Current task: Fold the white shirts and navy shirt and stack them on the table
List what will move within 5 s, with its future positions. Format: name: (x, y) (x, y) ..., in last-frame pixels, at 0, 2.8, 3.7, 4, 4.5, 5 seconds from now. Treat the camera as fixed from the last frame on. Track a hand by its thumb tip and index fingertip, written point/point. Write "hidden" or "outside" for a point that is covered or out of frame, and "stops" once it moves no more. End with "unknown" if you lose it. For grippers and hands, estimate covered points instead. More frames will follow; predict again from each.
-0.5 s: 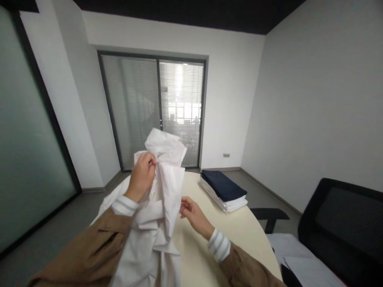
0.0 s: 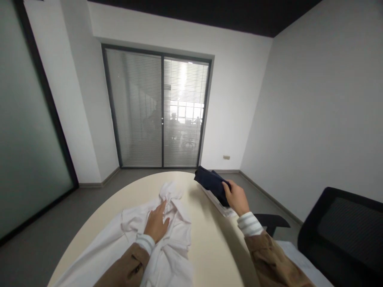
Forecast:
white collared shirt: (150, 235) (92, 249) stops
navy shirt: (212, 183) (142, 261) outside stops
white shirt: (220, 205) (186, 244) hidden hidden (123, 239) (153, 257)
white shirt: (231, 206) (231, 206) (231, 206) (231, 206) (218, 194) (206, 199)
left hand: (167, 219)/(167, 201) (159, 224)/(164, 209) unknown
right hand: (223, 183)/(221, 181) outside/(176, 230) unknown

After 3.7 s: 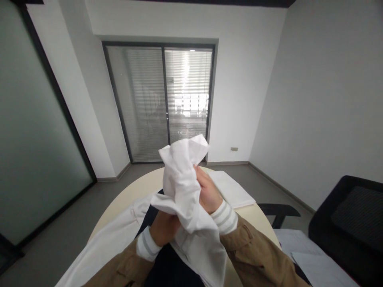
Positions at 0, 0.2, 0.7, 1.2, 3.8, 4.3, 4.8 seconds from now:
white shirt: hidden hidden (133, 222) (162, 238) (155, 256) stops
white shirt: (232, 188) (232, 188) (224, 185) (211, 189) (176, 193) (178, 194) (177, 202)
white shirt: (241, 205) hidden hidden hidden (215, 195) (219, 195) (219, 196)

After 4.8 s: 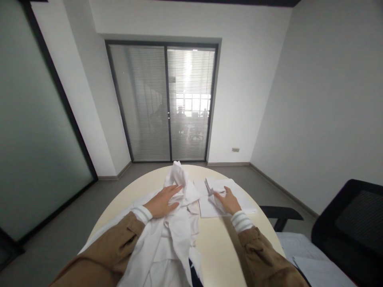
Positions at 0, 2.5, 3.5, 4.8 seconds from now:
white shirt: (159, 259) (159, 259) hidden (144, 212)
white shirt: (180, 203) (160, 235) hidden (152, 194)
white shirt: (221, 198) (175, 188) hidden (177, 176)
left hand: (176, 202)/(182, 187) (154, 233)/(154, 191) unknown
right hand: (221, 191)/(222, 188) (179, 247)/(173, 222) (186, 220)/(182, 205) (186, 220)/(182, 212)

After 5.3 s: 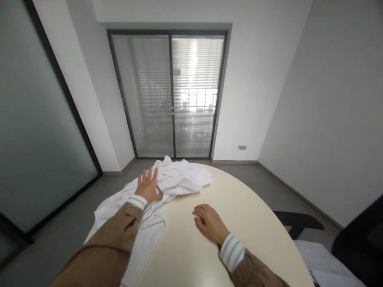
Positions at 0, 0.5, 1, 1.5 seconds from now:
left hand: (161, 194)/(157, 169) (191, 224)/(193, 211) stops
right hand: (198, 219)/(193, 214) (206, 212)/(208, 199) (205, 212)/(208, 199) unknown

